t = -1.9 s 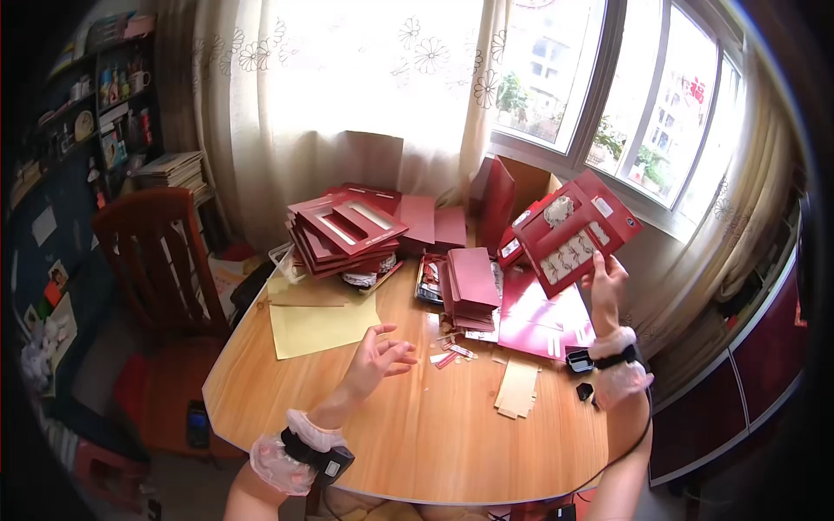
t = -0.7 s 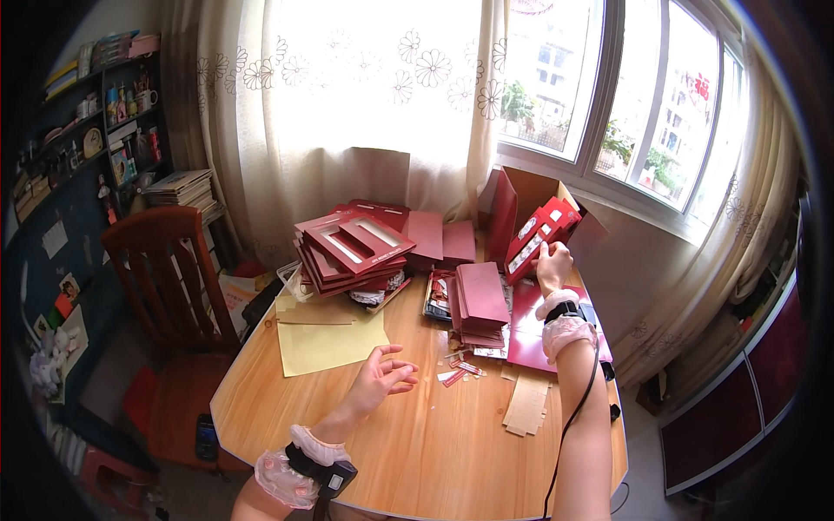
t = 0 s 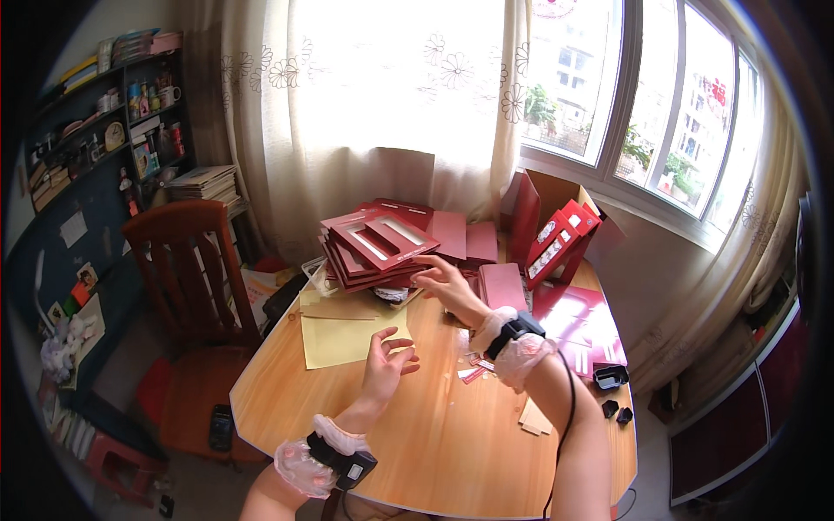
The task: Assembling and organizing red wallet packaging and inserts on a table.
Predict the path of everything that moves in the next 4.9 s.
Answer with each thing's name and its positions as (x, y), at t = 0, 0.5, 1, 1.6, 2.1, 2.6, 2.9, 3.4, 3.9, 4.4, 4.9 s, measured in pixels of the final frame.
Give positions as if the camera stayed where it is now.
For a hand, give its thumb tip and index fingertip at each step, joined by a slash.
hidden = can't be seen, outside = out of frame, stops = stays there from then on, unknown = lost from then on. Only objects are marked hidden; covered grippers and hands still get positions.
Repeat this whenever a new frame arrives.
empty red two-window box: (383, 238) (389, 239) (424, 308) (478, 432) (442, 468) (449, 470) (455, 468) (451, 472) (452, 467) (452, 462) (445, 451)
left hand: (410, 348)/(398, 329) (402, 338)/(394, 325) (396, 330)/(392, 320) (444, 401)/(459, 383) (435, 431)/(450, 420) (437, 434)/(455, 421) (439, 431)/(460, 411) (436, 439)/(460, 424) (434, 438)/(455, 419) (435, 425)/(459, 405) (425, 412)/(448, 387)
right hand: (416, 279)/(413, 258) (400, 287)/(392, 261) (479, 392)/(460, 386) (539, 389)/(528, 385) (495, 443)/(490, 445) (494, 448)/(495, 437) (507, 439)/(507, 428) (496, 428)/(494, 424) (502, 418)/(503, 409) (515, 437)/(515, 422) (524, 450)/(523, 438)

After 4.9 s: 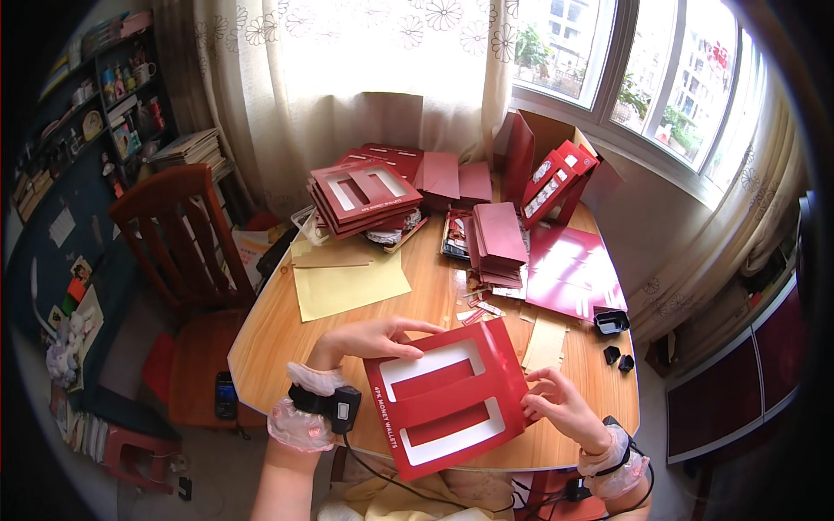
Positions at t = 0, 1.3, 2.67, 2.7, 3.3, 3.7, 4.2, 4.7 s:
empty red two-window box: (446, 400) (329, 318) stops
glossy red folding insert card: (573, 271) (573, 271) (573, 271) (573, 271) (573, 271) (573, 271) (572, 264) (574, 248)
left hand: (423, 358)/(446, 332) (390, 280)/(397, 278) (436, 330)/(447, 326) stops
right hand: (526, 397)/(525, 384) (400, 323)/(396, 322) (537, 303)/(536, 288) (540, 302)/(538, 288) (559, 309)/(558, 286) (563, 302)/(563, 281) (559, 304)/(557, 287) (615, 251)/(613, 241)

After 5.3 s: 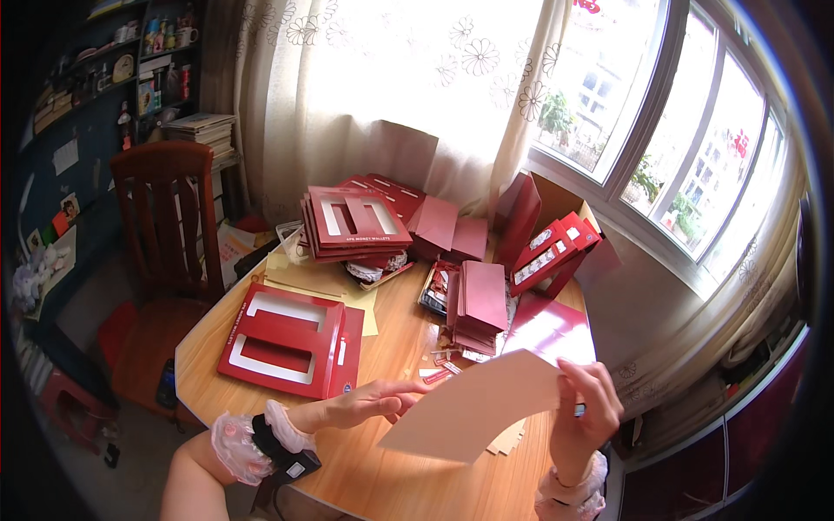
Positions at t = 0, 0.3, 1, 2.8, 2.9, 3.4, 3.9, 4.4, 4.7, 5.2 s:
glossy red folding insert card: (478, 404) (430, 444) (405, 435) (411, 439) (413, 440) (446, 430) (442, 414) (429, 368) (431, 365) (427, 374)
left hand: (399, 411)/(432, 387) (420, 416)/(439, 395) (408, 378)/(418, 386) (409, 391)/(412, 392) (409, 392)/(412, 393) (411, 382)/(424, 368) (406, 414)/(433, 361) (388, 338)/(402, 333) stops
right hand: (559, 377)/(561, 361) (489, 392)/(483, 381) (447, 421)/(446, 403) (471, 413)/(476, 413) (471, 413)/(477, 413) (495, 382)/(491, 388) (501, 366)/(491, 373) (495, 400)/(492, 352) (474, 405)/(495, 367) (484, 405)/(463, 387)

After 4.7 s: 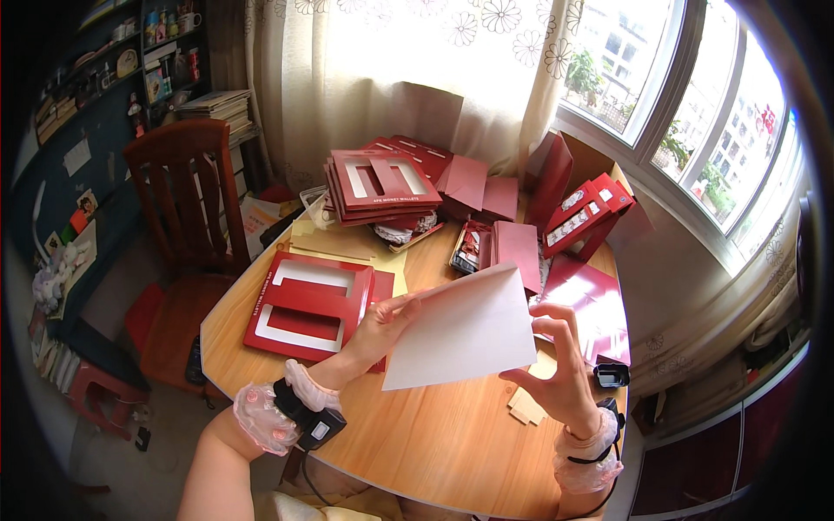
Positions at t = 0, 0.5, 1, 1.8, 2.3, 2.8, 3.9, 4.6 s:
glossy red folding insert card: (463, 330) (460, 339) (451, 338) (470, 322) (468, 321) (468, 320) (481, 311) (471, 301)
left hand: (419, 302)/(435, 298) (417, 305)/(432, 294) (414, 300)/(424, 294) (412, 303)/(435, 298) (441, 338)/(446, 307) (437, 352)/(442, 301) stops
right hand: (505, 372)/(528, 332) (516, 371)/(496, 353) (499, 372)/(495, 360) (504, 334)/(496, 325) (501, 336)/(498, 322) (495, 339)/(512, 333) (499, 343)/(504, 347) (530, 327)/(533, 340)

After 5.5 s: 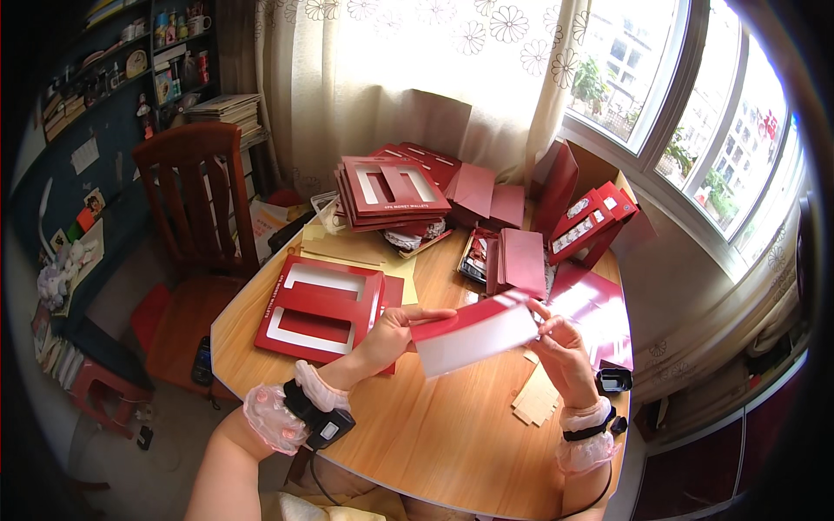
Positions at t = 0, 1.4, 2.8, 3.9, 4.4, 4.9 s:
glossy red folding insert card: (474, 333) (456, 375) (432, 279) (445, 272) stops
left hand: (428, 328)/(452, 311) (462, 373)/(472, 349) (404, 315)/(403, 287) (420, 316)/(424, 289) (423, 319)/(430, 294) (421, 322)/(430, 297)
right hand: (541, 337)/(541, 332) (493, 355)/(507, 343) (550, 351)/(562, 329) (548, 348)/(553, 323) (551, 340)/(557, 321) (537, 336)/(548, 328)

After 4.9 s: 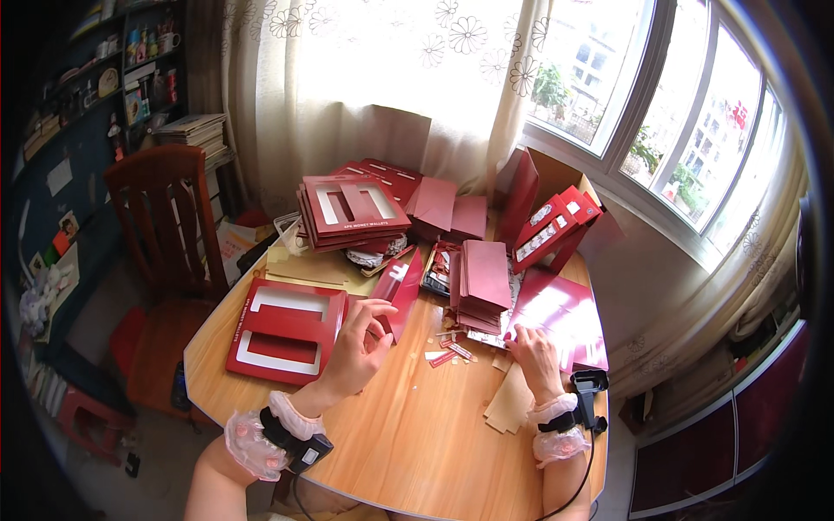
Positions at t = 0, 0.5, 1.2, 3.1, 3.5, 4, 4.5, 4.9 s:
glossy red folding insert card: (558, 317) (558, 317) (558, 317) (550, 319) (546, 315) (467, 342) (468, 342) (483, 356)
right hand: (508, 344)/(518, 335) (513, 341)/(517, 323) (518, 345)/(515, 343) (502, 358)/(505, 328) (550, 325)/(549, 314) (439, 405)/(426, 389) (424, 401)/(433, 365) (525, 375)/(512, 343)

